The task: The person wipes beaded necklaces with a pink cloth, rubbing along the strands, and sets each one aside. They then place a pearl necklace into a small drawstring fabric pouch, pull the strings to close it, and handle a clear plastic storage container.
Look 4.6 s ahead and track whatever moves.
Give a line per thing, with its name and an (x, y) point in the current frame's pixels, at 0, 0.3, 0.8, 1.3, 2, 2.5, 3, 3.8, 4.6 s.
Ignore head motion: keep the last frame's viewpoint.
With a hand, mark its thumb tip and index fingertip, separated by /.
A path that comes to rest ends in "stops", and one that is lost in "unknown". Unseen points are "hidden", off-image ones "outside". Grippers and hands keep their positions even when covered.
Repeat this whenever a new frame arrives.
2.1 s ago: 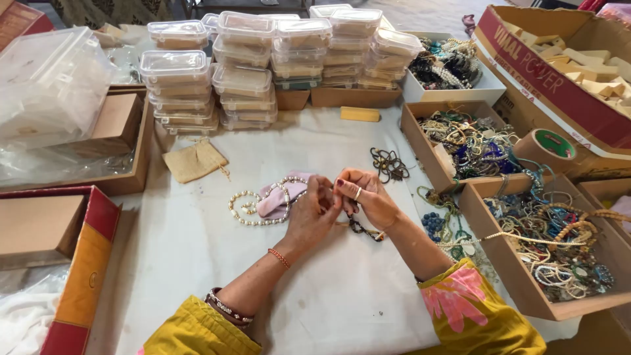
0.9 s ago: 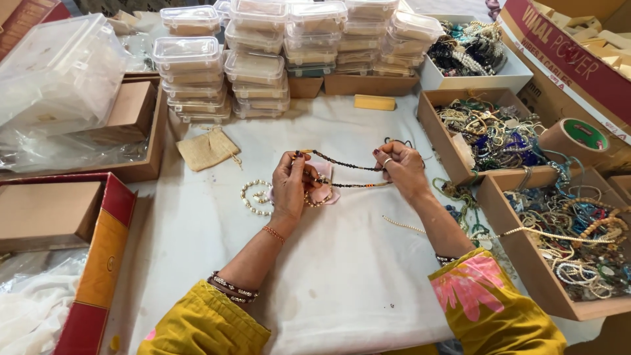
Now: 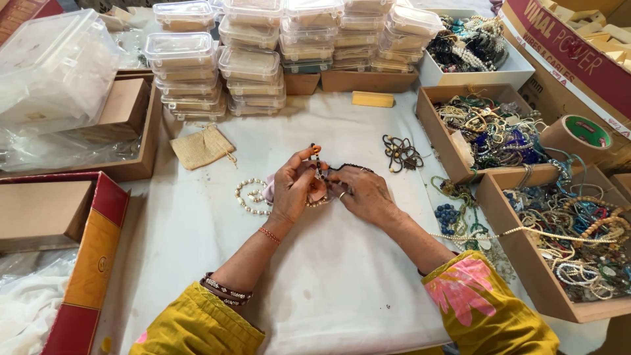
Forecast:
black and orange beaded necklace: (330, 170) (332, 175) (337, 172) (331, 175) (336, 177) (330, 170) (332, 147) (363, 178) (388, 156)
dark bead necklace bundle: (402, 154) (402, 154) (402, 154) (402, 154) (402, 154) (402, 154) (402, 154) (402, 148) (428, 135)
left hand: (313, 167)/(319, 149) (320, 174)/(321, 154) (326, 175)/(318, 161) (324, 169)/(326, 164) (330, 176)/(333, 162) (315, 168)/(320, 153) (274, 147)/(272, 136) (331, 180)/(338, 171) (329, 180)/(337, 167)
right hand: (335, 187)/(330, 178) (341, 176)/(333, 165) (346, 172)/(339, 161) (338, 179)/(332, 171) (338, 178)/(332, 173) (335, 177)/(334, 180) (382, 150)/(381, 151) (395, 152)/(398, 135) (334, 184)/(334, 172)

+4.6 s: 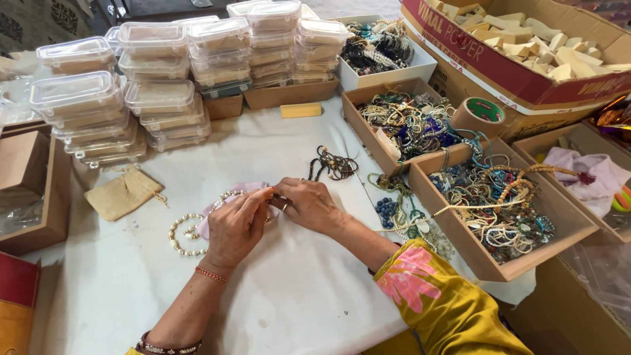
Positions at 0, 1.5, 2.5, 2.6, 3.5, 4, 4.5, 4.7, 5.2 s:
black and orange beaded necklace: (314, 170) (355, 161) stops
white pearl necklace: (193, 229) (193, 229) (267, 181) (265, 178) (258, 196) (288, 230) (279, 224) (283, 224) (283, 212)
pink cloth: (232, 202) (232, 202) (285, 177) (284, 174) (332, 162) (311, 191) (326, 167) (317, 167) (315, 181)
left hand: (264, 202)/(269, 188) (226, 184)/(225, 171) (259, 200)/(255, 194) (255, 193)/(251, 188) (175, 177)/(182, 176) (265, 204)/(263, 194) (234, 196)/(233, 191) (245, 214)/(252, 202) (246, 197)/(243, 190)
right hand: (272, 204)/(270, 192) (318, 164)/(315, 155) (323, 162)/(319, 156) (323, 158)/(316, 152) (371, 132)/(368, 121) (325, 173)/(314, 164) (333, 168)/(325, 158) (328, 155)/(321, 150) (317, 181)/(318, 177)

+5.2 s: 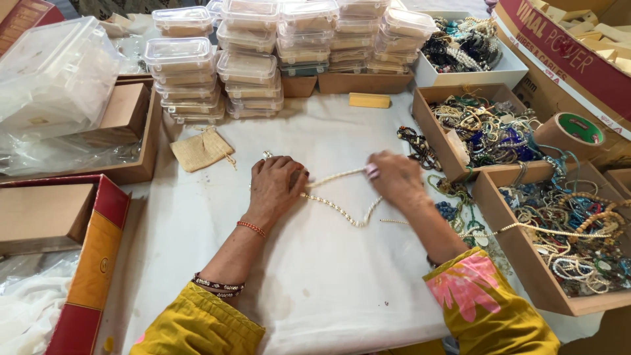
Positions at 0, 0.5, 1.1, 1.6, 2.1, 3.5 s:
white pearl necklace: (335, 195) (318, 183) (323, 178) (342, 166) (338, 172) (383, 156)
pink cloth: (373, 171) (327, 173) (334, 158) (387, 144) (353, 156) (340, 178)
blue and green bead necklaces: (456, 212) (456, 212) (456, 212) (456, 212) (456, 212) (463, 241)
left hand: (302, 175)/(300, 169) (304, 178)/(298, 179) (311, 192)/(302, 186) (309, 188)/(300, 183) (309, 192)/(303, 185) (313, 193)/(316, 172)
right hand: (371, 173)/(373, 169) (329, 197)/(321, 182) (336, 168)/(325, 150) (403, 157)/(385, 143) (375, 169)/(358, 149) (448, 247)/(454, 236)

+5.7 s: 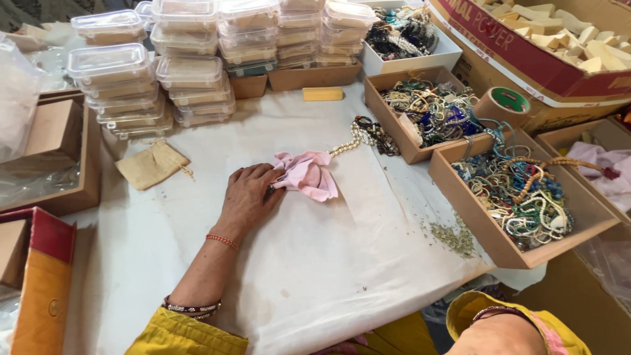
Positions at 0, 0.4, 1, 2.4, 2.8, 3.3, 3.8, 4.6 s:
white pearl necklace: (344, 147) (345, 147) (331, 154) (327, 148) (266, 149) (316, 143) (292, 156) (293, 153)
pink cloth: (307, 174) (307, 174) (283, 171) (274, 156) (317, 135) (279, 161) (341, 128) (325, 122)
left hand: (281, 192)/(281, 171) (282, 192)/(281, 170) (265, 180)/(258, 175) (258, 170)/(251, 172) (211, 149)/(221, 152) (269, 173)/(270, 175) (241, 152)/(243, 162) (255, 161)/(251, 164)

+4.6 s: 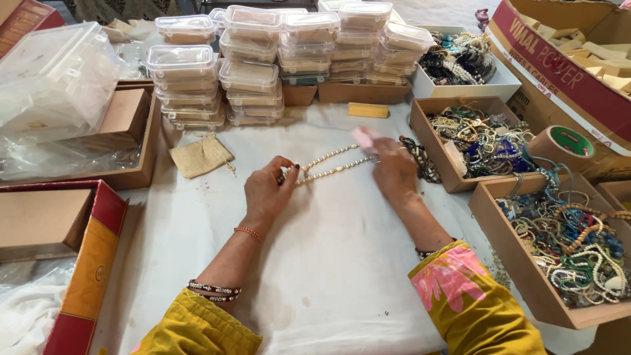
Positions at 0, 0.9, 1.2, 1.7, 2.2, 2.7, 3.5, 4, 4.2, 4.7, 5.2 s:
white pearl necklace: (330, 164) (343, 168) (359, 161) (341, 171) (324, 180) (333, 177) (327, 174) (337, 172) (343, 168) (369, 167) (343, 177)
pink cloth: (366, 138) (403, 142) (299, 162) (380, 138) (325, 152) (325, 143) (345, 149) (363, 141) (389, 137) (329, 155) (358, 139)
left hand: (293, 166)/(289, 170) (292, 176)/(292, 167) (301, 189)/(299, 186) (306, 185)/(299, 184) (298, 187)/(292, 186) (302, 186)/(295, 178) (311, 189)/(307, 164) (300, 186)/(299, 182) (296, 184)/(294, 181) (302, 184)/(293, 181) (297, 188)/(291, 179)
right hand: (378, 153)/(370, 140) (397, 145)/(406, 134) (316, 183)/(311, 165) (394, 163)/(387, 149) (346, 169)/(339, 159) (345, 164)/(332, 151) (357, 170)/(344, 159) (374, 160)/(364, 153) (400, 158)/(392, 147) (344, 175)/(333, 167) (360, 156)/(362, 146)

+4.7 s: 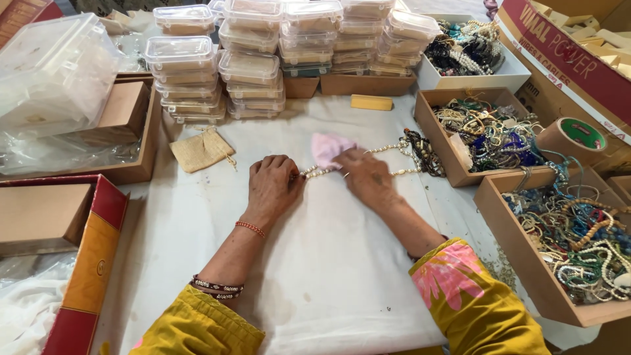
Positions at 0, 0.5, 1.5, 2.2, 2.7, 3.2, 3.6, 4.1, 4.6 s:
white pearl necklace: (370, 161) (343, 171) (369, 165) (365, 153) (343, 165) (334, 165) (332, 169) (345, 161) (368, 156)
pink cloth: (330, 149) (359, 133) (317, 162) (311, 156) (381, 134) (351, 141) (343, 139) (393, 135) (328, 152)
right hand: (345, 170)/(334, 161) (362, 150)/(363, 140) (325, 185)/(310, 176) (336, 177)/(316, 164) (393, 152)/(386, 144) (373, 160)/(355, 152) (360, 161)/(346, 146) (401, 154)/(391, 144) (347, 171)/(326, 164)

